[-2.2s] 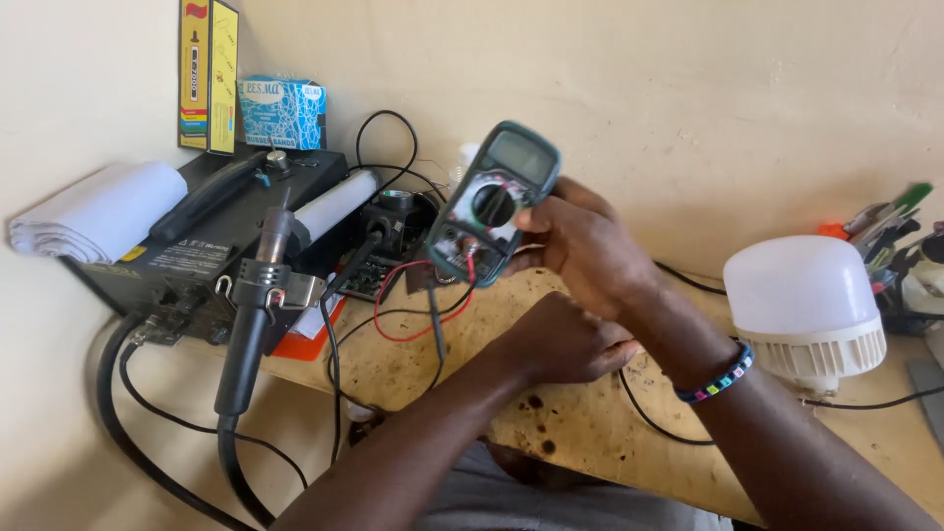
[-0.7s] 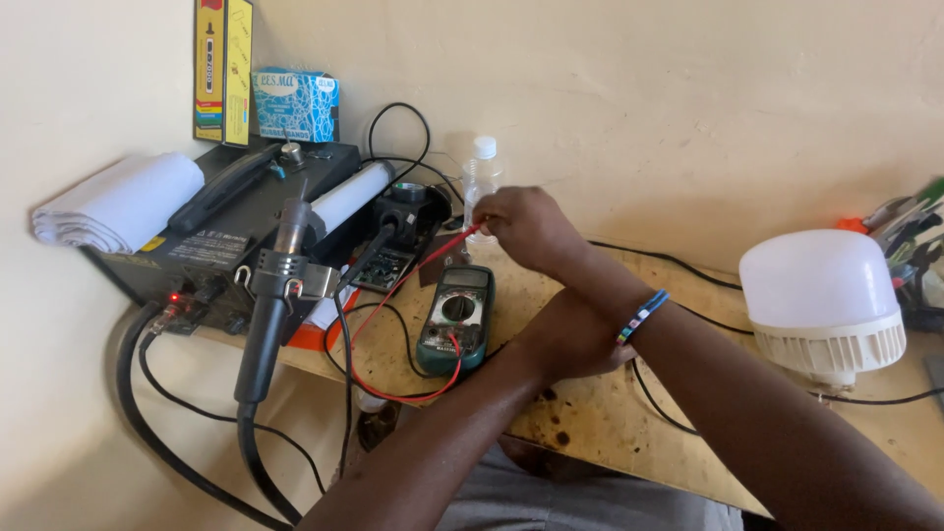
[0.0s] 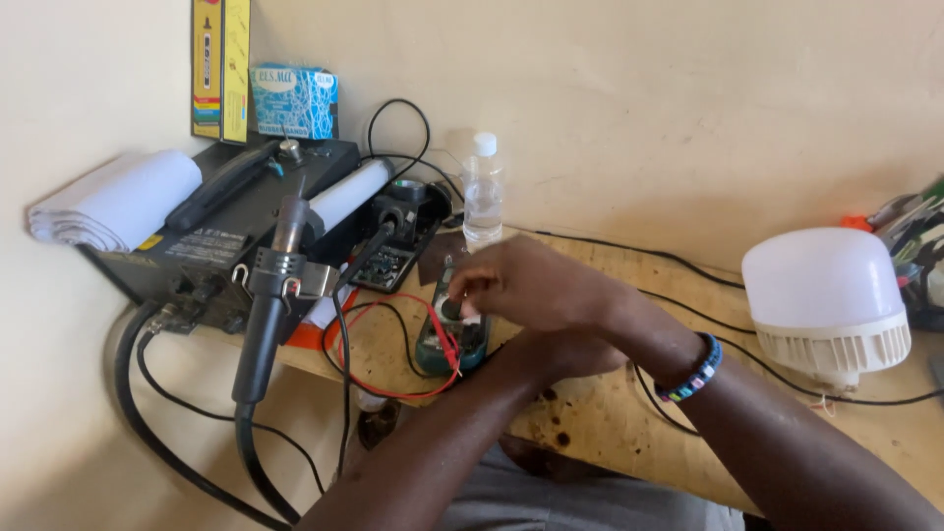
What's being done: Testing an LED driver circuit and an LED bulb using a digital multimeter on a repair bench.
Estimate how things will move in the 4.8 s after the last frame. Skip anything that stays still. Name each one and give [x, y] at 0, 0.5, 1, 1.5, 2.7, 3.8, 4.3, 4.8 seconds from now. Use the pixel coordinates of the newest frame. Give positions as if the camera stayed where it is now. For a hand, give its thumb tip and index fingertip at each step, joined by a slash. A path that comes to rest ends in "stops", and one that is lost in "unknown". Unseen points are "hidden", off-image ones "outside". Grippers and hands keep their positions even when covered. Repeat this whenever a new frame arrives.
green digital multimeter: [450, 322] [450, 322] [450, 322] [412, 342] [406, 333] stops
red test lead: [347, 313] [363, 378] [362, 400] stops
left hand: [631, 342]/[622, 332] [657, 334]/[630, 325] [661, 334]/[633, 327] [671, 323]/[627, 329] [593, 223]/[595, 232] [611, 193]/[614, 200] [611, 188]/[611, 200] [585, 169]/[590, 204]
right hand: [467, 298]/[443, 301] [408, 367]/[391, 356] [484, 326]/[449, 250] [439, 343]/[426, 288] [581, 287]/[568, 287] [629, 213]/[633, 202] [633, 208]/[637, 195] [637, 205]/[643, 193]

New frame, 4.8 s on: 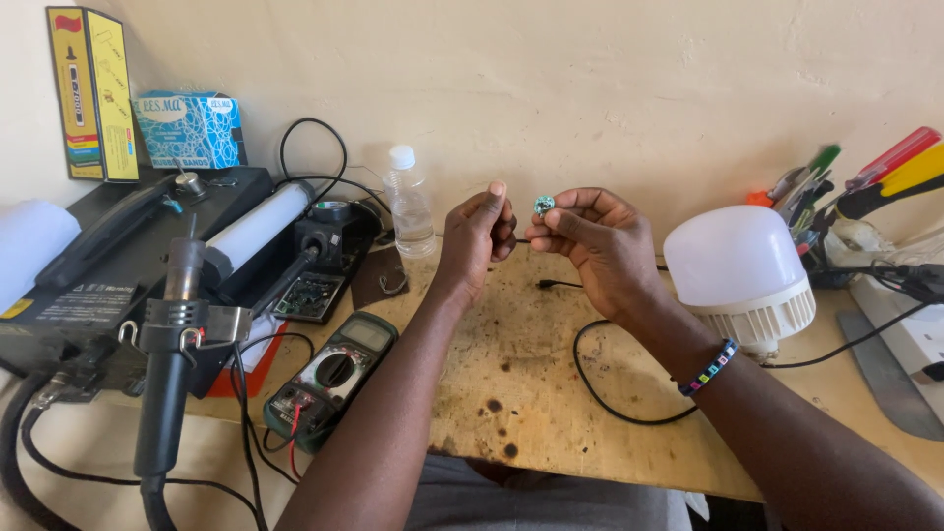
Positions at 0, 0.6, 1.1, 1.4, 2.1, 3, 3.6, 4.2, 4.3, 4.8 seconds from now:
left hand: [498, 183]/[509, 217] [527, 202]/[531, 211] [527, 208]/[535, 209] [524, 209]/[530, 210] [527, 209]/[529, 213] [524, 212]/[529, 212] [527, 214]/[532, 212] [529, 216]/[530, 213] [530, 214]/[531, 213] [523, 218]/[524, 222]
right hand: [551, 215]/[557, 202] [556, 214]/[561, 203] [551, 220]/[553, 205] [555, 217]/[549, 207] [572, 226]/[563, 222] [552, 214]/[542, 224] [552, 222]/[542, 222] [551, 222]/[542, 221] [552, 223]/[541, 220] [550, 225]/[542, 203]

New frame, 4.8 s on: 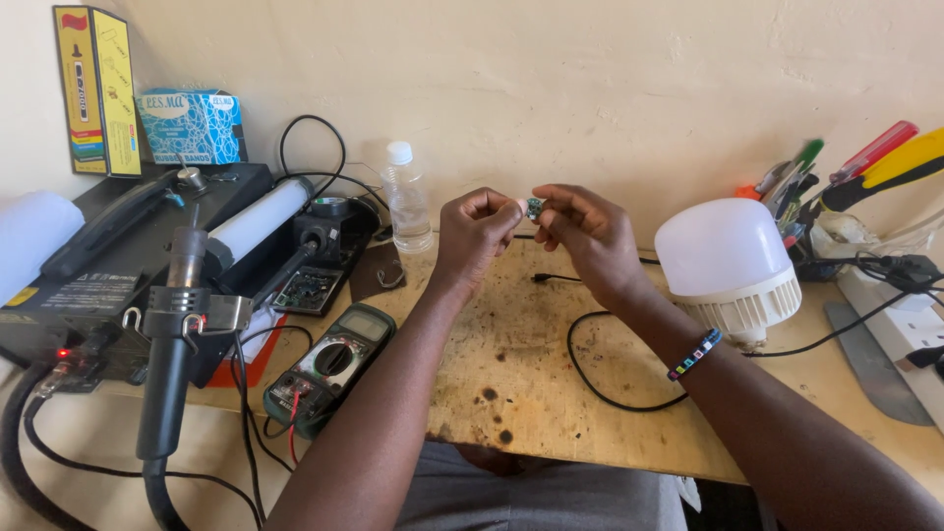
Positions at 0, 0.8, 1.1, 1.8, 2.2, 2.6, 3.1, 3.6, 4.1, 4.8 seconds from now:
small green circuit board: [534, 208] [531, 212] [532, 211] [533, 205] [535, 207] [538, 205] [547, 196] [547, 199] [530, 286] [518, 298]
left hand: [519, 208]/[521, 212] [517, 211]/[517, 218] [516, 212]/[516, 217] [517, 205]/[520, 207] [521, 205]/[524, 205] [524, 203]/[527, 201] [532, 217]/[534, 184] [536, 216]/[535, 187] [518, 207]/[524, 236] [543, 277]/[542, 275]
right hand: [545, 215]/[538, 194] [546, 212]/[535, 196] [554, 211]/[536, 194] [540, 223]/[538, 185] [537, 222]/[537, 189] [541, 218]/[541, 187] [552, 210]/[550, 180] [551, 212]/[549, 185] [542, 284]/[528, 263] [609, 211]/[593, 199]

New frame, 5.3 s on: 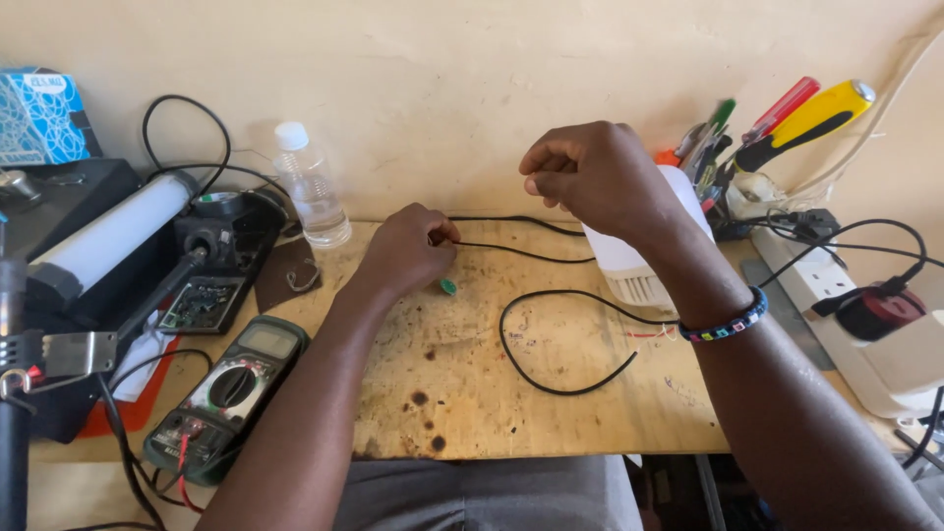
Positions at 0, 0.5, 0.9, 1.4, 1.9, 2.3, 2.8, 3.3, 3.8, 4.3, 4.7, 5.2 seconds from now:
large white LED bulb: [642, 254] [642, 254] [646, 239] [565, 192] [489, 176] [475, 187] [445, 209] [439, 221] stops
black cable with stripped wire ends: [652, 322] [652, 322] [652, 322] [652, 322] [652, 322] [652, 322] [652, 322] [652, 322] [499, 307] [583, 305] [613, 305] [613, 305]
left hand: [451, 248]/[459, 243] [457, 243]/[464, 241] [466, 245]/[472, 245] [469, 246]/[470, 254] [446, 300]/[447, 289] [417, 272]/[427, 252] [434, 199]/[407, 159] [444, 197]/[397, 165] [444, 185]/[392, 142] [446, 179]/[407, 144] [508, 218]/[497, 214] [575, 273]/[573, 274]
right hand: [536, 183]/[523, 173] [596, 204]/[660, 106] [586, 237]/[640, 151] [527, 186]/[573, 100] [455, 155]/[495, 92] [447, 157]/[473, 117] [408, 180]/[444, 143] [455, 166]/[486, 164] [511, 297]/[499, 289] [515, 283]/[510, 295] [583, 225]/[593, 227] [798, 189]/[795, 176]

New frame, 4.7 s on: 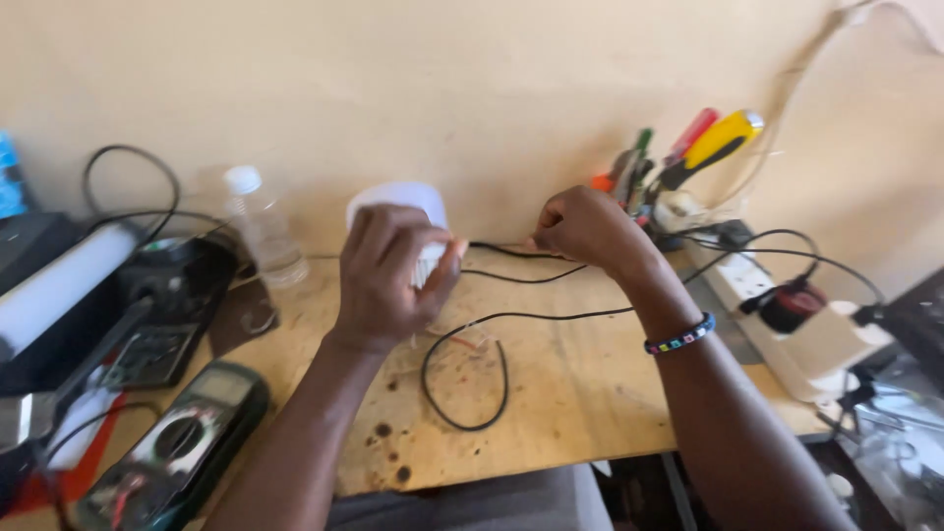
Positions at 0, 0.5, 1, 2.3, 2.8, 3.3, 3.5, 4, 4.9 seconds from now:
green digital multimeter: [177, 442] [177, 442] [177, 442] [177, 442] [177, 442] [177, 442] [177, 442] [180, 438] [245, 190]
black cable with stripped wire ends: [561, 317] [561, 317] [580, 314] [603, 330] [597, 355] stops
left hand: [460, 242]/[449, 239] [525, 288]/[523, 289] [523, 302]/[522, 297] [532, 303]/[530, 303] [349, 181]/[353, 183] [322, 194]/[340, 216] [327, 198]/[339, 215] [328, 200]/[336, 214] [339, 210]/[341, 230]
right hand: [533, 244]/[543, 244] [712, 200]/[709, 189] [841, 269]/[806, 274] [730, 222]/[695, 224] [666, 212]/[623, 200] [413, 238]/[398, 252] [292, 314]/[266, 333] [248, 385]/[152, 391] [265, 157]/[230, 148]

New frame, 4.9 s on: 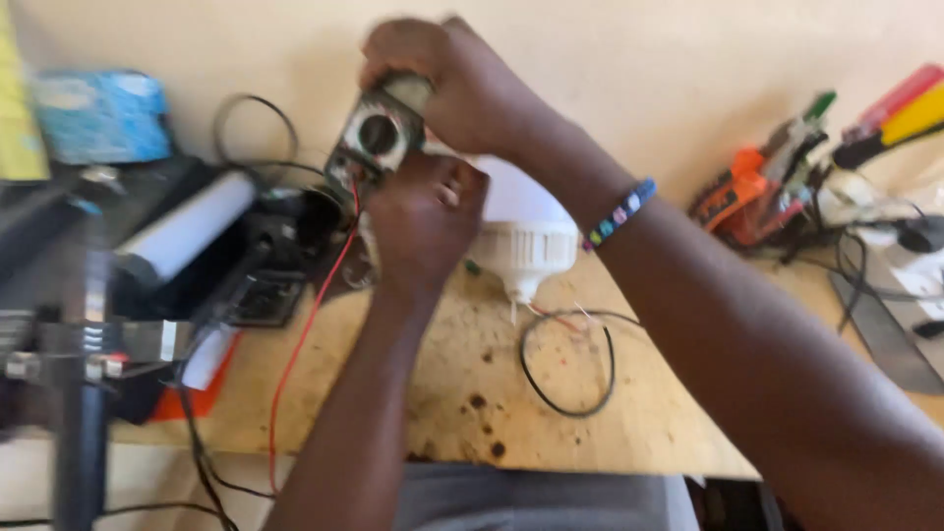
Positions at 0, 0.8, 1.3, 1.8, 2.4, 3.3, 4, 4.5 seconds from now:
green digital multimeter: [378, 137] [425, 209] [405, 215] [425, 241] [424, 261] [415, 277] [407, 271] [409, 270]
left hand: [461, 167]/[460, 189] [448, 106]/[395, 121] [378, 95]/[416, 154] [444, 122]/[439, 178] [453, 167]/[428, 213] [462, 185]/[444, 208] [461, 172]/[448, 200] [457, 173]/[448, 199]
right hand: [396, 104]/[366, 91] [429, 200]/[395, 144] [448, 267]/[427, 176] [488, 287]/[452, 222] [452, 280]/[457, 268] [445, 263]/[452, 264] [416, 273]/[418, 267] [420, 270]/[423, 274]

